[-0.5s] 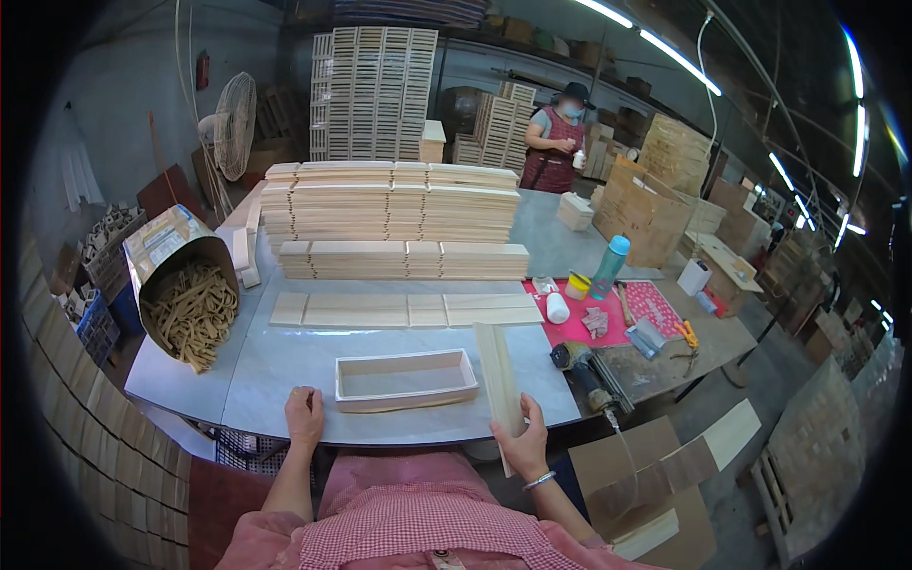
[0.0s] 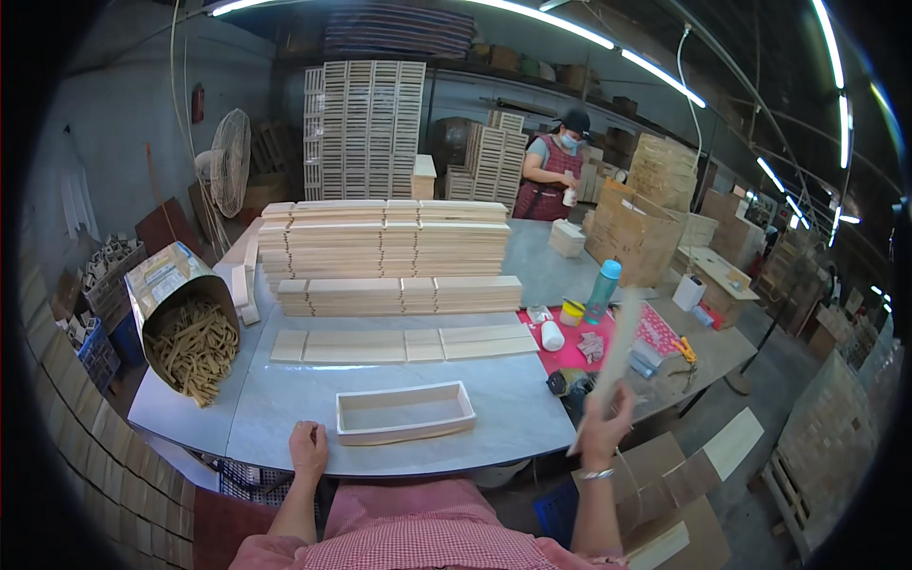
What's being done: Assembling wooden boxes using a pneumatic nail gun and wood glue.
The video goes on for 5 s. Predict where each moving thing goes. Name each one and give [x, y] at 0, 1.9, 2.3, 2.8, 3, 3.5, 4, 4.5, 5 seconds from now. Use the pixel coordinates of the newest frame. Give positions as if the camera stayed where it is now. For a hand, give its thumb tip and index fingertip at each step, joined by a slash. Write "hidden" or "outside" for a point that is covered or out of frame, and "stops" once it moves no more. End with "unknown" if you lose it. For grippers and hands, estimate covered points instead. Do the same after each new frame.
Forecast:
thin flat wooden panel: [610, 370] [398, 460] [396, 460] [399, 460] [404, 458] [415, 450] [415, 455] [413, 179] [372, 433]
right hand: [585, 402]/[613, 384] [431, 510]/[438, 462] [430, 511]/[431, 461] [431, 509]/[433, 463] [435, 508]/[438, 461] [445, 501]/[449, 453] [446, 503]/[449, 455] [429, 247]/[441, 210] [411, 469]/[399, 423]

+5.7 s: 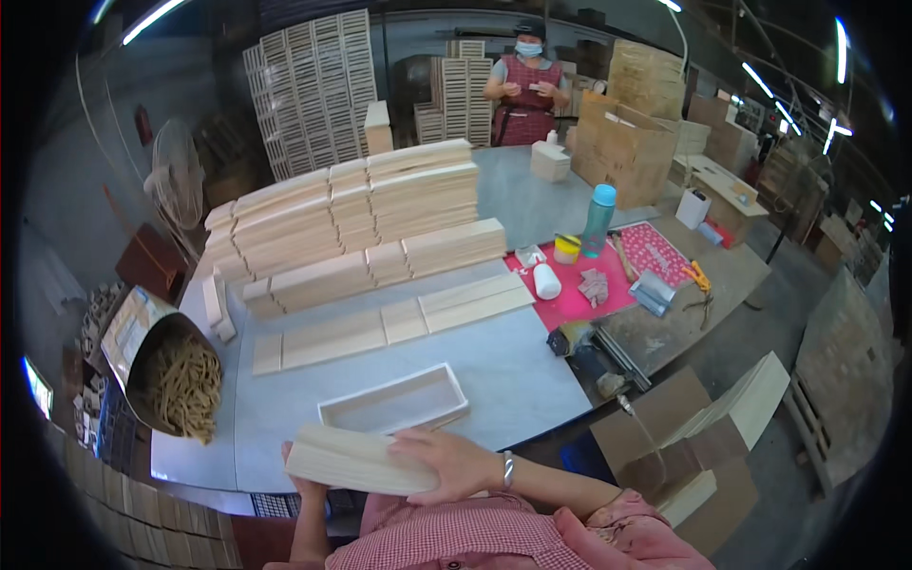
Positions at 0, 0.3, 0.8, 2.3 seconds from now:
thin flat wooden panel: [362, 462] [397, 411] [378, 415] [394, 403]
left hand: [316, 452]/[309, 452] [314, 440]/[307, 431] [335, 455]/[327, 443] [330, 450]/[325, 452]
right hand: [416, 496]/[394, 447] [465, 443]/[433, 388] [435, 423]/[392, 382] [477, 383]/[473, 367]

